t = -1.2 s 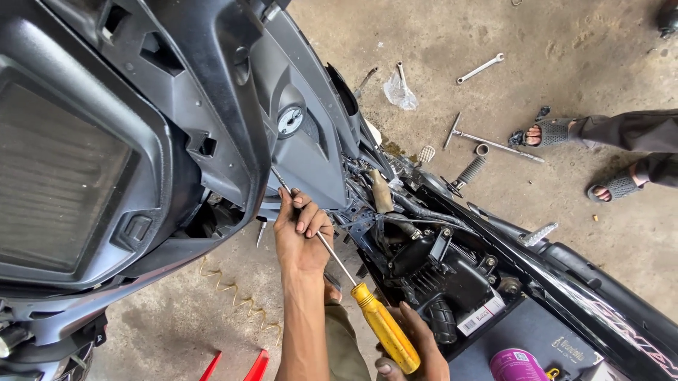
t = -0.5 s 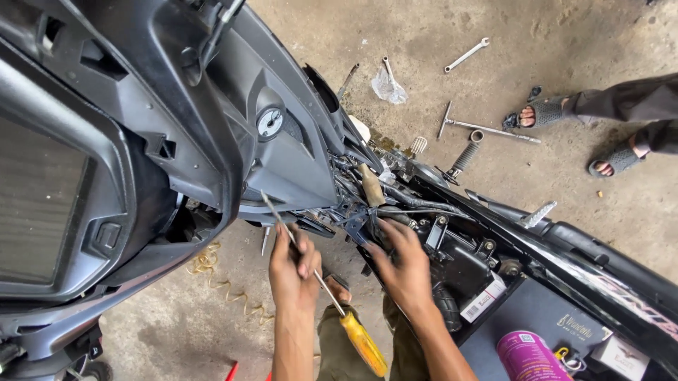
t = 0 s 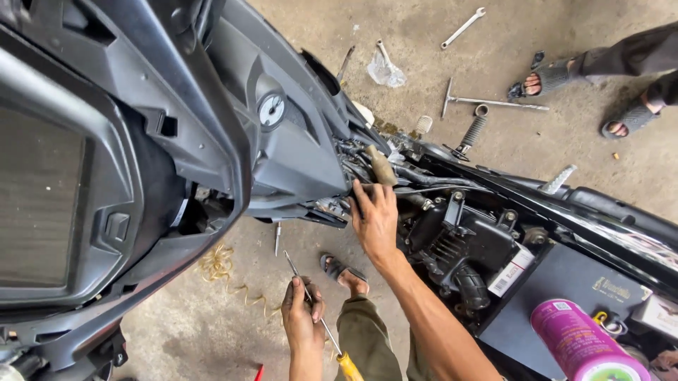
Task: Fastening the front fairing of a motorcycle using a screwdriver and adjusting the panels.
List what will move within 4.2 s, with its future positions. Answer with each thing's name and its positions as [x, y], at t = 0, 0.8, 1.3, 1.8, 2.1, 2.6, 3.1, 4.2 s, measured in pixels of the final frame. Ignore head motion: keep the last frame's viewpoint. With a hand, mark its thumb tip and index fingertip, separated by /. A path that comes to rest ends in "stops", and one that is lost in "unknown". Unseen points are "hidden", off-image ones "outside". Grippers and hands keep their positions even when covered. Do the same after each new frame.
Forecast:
yellow-handled screwdriver: [327, 331] [351, 325] [323, 344] [316, 351] [351, 264] [360, 212] [371, 208] hidden
wiring connector with beige rubber sleeve: [380, 166] [384, 164] [377, 164] [377, 163] [376, 158] [386, 149] stops
left hand: [297, 279]/[312, 284] [344, 274]/[358, 275] [313, 293]/[328, 296] [316, 293]/[331, 291] [373, 195]/[366, 172] [397, 171]/[391, 155] [404, 169]/[395, 151] [388, 168]/[382, 164]
right hand: [351, 197]/[355, 180] [372, 176]/[393, 150] [370, 183]/[372, 157] [379, 173]/[369, 157] [381, 174]/[384, 146] [383, 144]/[380, 139] [388, 146]/[382, 140] [397, 164]/[387, 120]

